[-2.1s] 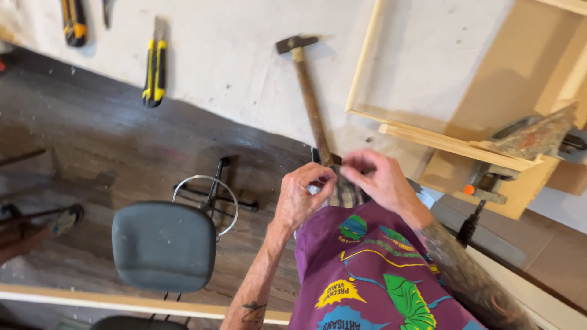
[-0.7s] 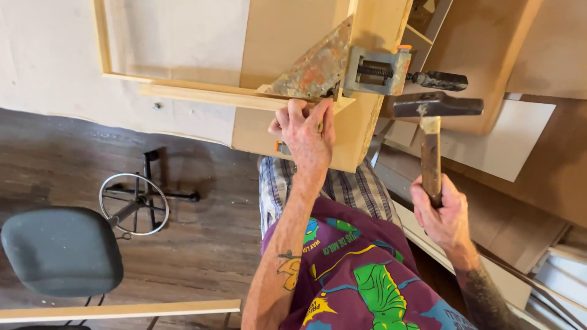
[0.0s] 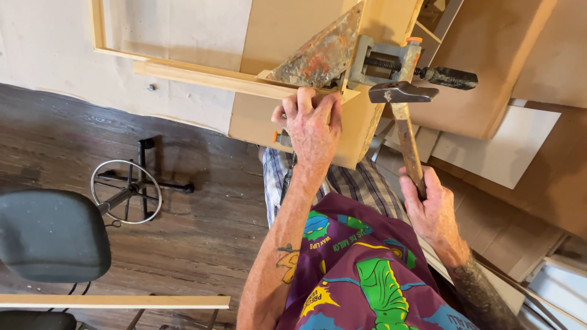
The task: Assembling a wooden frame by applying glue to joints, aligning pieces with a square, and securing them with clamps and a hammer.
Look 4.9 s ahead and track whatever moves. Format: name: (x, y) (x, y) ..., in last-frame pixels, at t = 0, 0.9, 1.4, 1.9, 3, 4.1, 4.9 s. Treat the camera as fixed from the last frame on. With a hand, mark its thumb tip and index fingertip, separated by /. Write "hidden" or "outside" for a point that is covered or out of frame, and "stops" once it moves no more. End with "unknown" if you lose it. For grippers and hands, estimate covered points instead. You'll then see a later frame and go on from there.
wooden-handled hammer: (406, 136) (393, 134) (376, 135) (408, 140) (435, 138) (384, 118) (78, 64)
black clamp screw handle: (451, 79) (451, 79) (451, 79) (451, 79) (451, 79) (451, 79) (452, 65)
left hand: (333, 99)/(334, 104) (334, 97)/(332, 107) (336, 101)/(334, 104) (332, 100)/(331, 110) (341, 99)/(326, 37) (351, 138)/(319, 87) (137, 98)/(109, 92)
right hand: (404, 179)/(403, 173) (401, 178)/(404, 165) (392, 180)/(396, 160) (415, 191)/(421, 170) (411, 182)/(410, 174) (393, 181)/(389, 163) (428, 88)/(455, 79)

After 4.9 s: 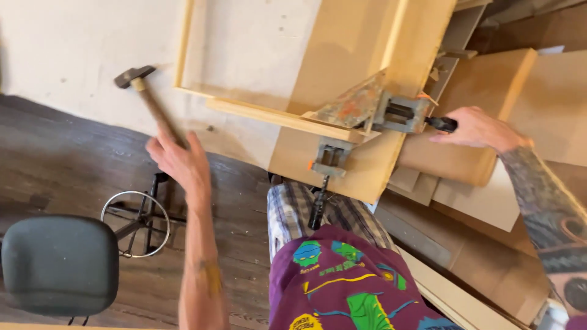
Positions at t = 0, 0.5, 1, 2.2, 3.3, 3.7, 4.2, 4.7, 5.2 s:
paint-stained triangular block: (353, 105) (353, 105) (353, 105) (353, 105) (353, 105) (353, 105) (362, 104) (304, 63) (293, 66)
black clamp screw handle: (447, 124) (444, 127) (444, 132) (451, 136) (451, 137) (445, 134) stops
left hand: (194, 136)/(173, 131) (324, 201)/(323, 209) (332, 212)/(318, 222) (324, 218)/(308, 216) (301, 212)/(324, 225) (354, 143)/(325, 116) (358, 130)/(346, 90) (303, 92)/(282, 54) (181, 85)/(161, 84)
right hand: (429, 140)/(450, 134) (431, 134)/(447, 142) (436, 130)/(444, 131) (465, 121)/(447, 145) (458, 143)/(461, 133) (457, 135)/(456, 129) (457, 136)/(455, 130) (476, 108)/(474, 110) (394, 5)/outside

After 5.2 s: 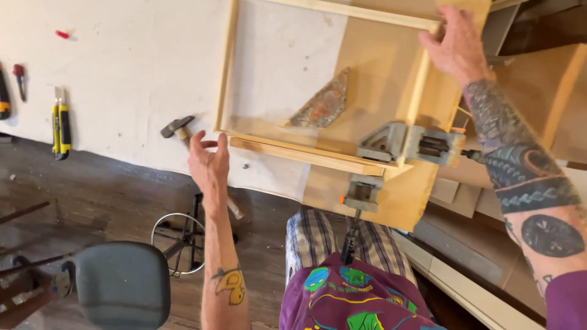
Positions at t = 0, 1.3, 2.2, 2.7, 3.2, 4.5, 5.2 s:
rectangular wooden frame: (323, 82) (295, 25) (329, 53) (325, 62) stops
yellow and black utility knife: (61, 126) (61, 126) (61, 126) (61, 126) (66, 114) (408, 209) (405, 211)
left hand: (223, 134)/(205, 132) (160, 39)/(117, 36) (421, 17)/outside (350, 23)/(352, 17) (82, 134)/(53, 123) (362, 180)/(369, 162) (362, 182)/(368, 164)

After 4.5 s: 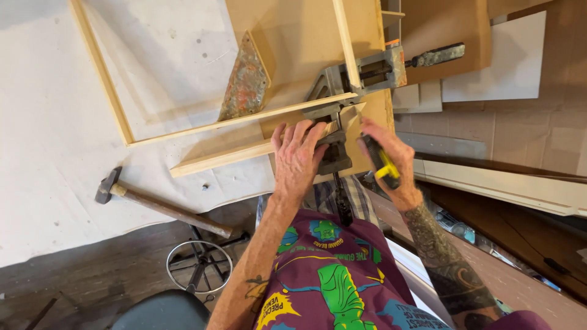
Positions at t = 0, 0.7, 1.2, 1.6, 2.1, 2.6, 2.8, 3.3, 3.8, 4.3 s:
rectangular wooden frame: (213, 46) (213, 46) (213, 46) (213, 46) (213, 46) (213, 46) (213, 46) (213, 46) (219, 45) (222, 66)
yellow and black utility knife: (379, 158) (377, 161) (375, 170) (425, 153) (338, 190) (195, 280) (112, 250) (61, 202) (73, 209) (73, 209)
left hand: (324, 145)/(321, 125) (324, 147)/(321, 128) (323, 147)/(321, 128) (326, 152)/(320, 127) (267, 212)/(274, 217) (182, 278)/(187, 251) (139, 251)/(106, 253) (72, 195)/(42, 200) (122, 143)/(114, 130) (134, 163)/(128, 153)
right hand: (359, 144)/(359, 130) (356, 145)/(355, 132) (358, 152)/(352, 136) (388, 148)/(387, 135) (328, 188)/(318, 176) (173, 283)/(146, 291) (219, 245)/(192, 248) (369, 55)/(370, 42) (331, 23)/outside (333, 41)/(333, 17)

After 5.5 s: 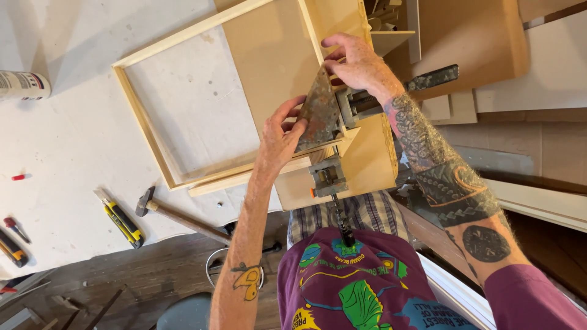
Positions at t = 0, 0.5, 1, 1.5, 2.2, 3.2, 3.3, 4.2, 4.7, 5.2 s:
paint-stained triangular block: (318, 115) (318, 117) (306, 135) (303, 138) (319, 121) (319, 121) (319, 121) (324, 110) stops
mitred wooden strip: (246, 180) (246, 180) (265, 170) (263, 172) (268, 175) (285, 165) (285, 167) (265, 172) (264, 167) (264, 167)
left hand: (303, 122)/(308, 100) (303, 122)/(307, 102) (284, 175)/(282, 148) (273, 177)/(279, 158) (269, 172)/(277, 166) (271, 159)/(272, 146) (264, 160)/(268, 155) (321, 158)/(337, 148) (311, 154)/(332, 150) (314, 156)/(332, 149)
right hand: (324, 66)/(322, 45) (325, 68)/(322, 49) (318, 145)/(295, 118) (315, 142)/(300, 128) (342, 227)/(346, 208) (345, 149)/(359, 138) (344, 150)/(356, 137) (343, 148)/(350, 130) (341, 225)/(357, 204) (344, 226)/(331, 226)

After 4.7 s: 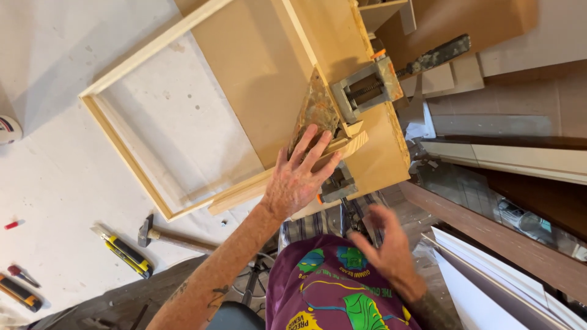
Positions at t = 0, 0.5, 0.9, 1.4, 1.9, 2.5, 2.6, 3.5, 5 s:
black clamp screw handle: (358, 227) (351, 228) (350, 230) (350, 230) (346, 221) (352, 224) (351, 222) (357, 231) (357, 231)
black clamp screw handle: (442, 54) (442, 54) (442, 54) (442, 54) (442, 54) (442, 54) (442, 54) hidden (430, 60)
left hand: (312, 161)/(336, 155) (316, 162)/(335, 154) (318, 161)/(332, 154) (314, 160)/(333, 154) (318, 163)/(337, 153) (316, 164)/(337, 153) (319, 166)/(337, 152) (342, 164)/(342, 131) (342, 154)/(339, 136)
right hand: (357, 232)/(370, 205) (359, 227)/(345, 228) (357, 224)/(344, 228) (353, 226)/(343, 231) (333, 216)/(352, 230) (329, 225)/(348, 233) (330, 227)/(349, 236) (290, 13)/(296, 16) (431, 78)/(423, 51)

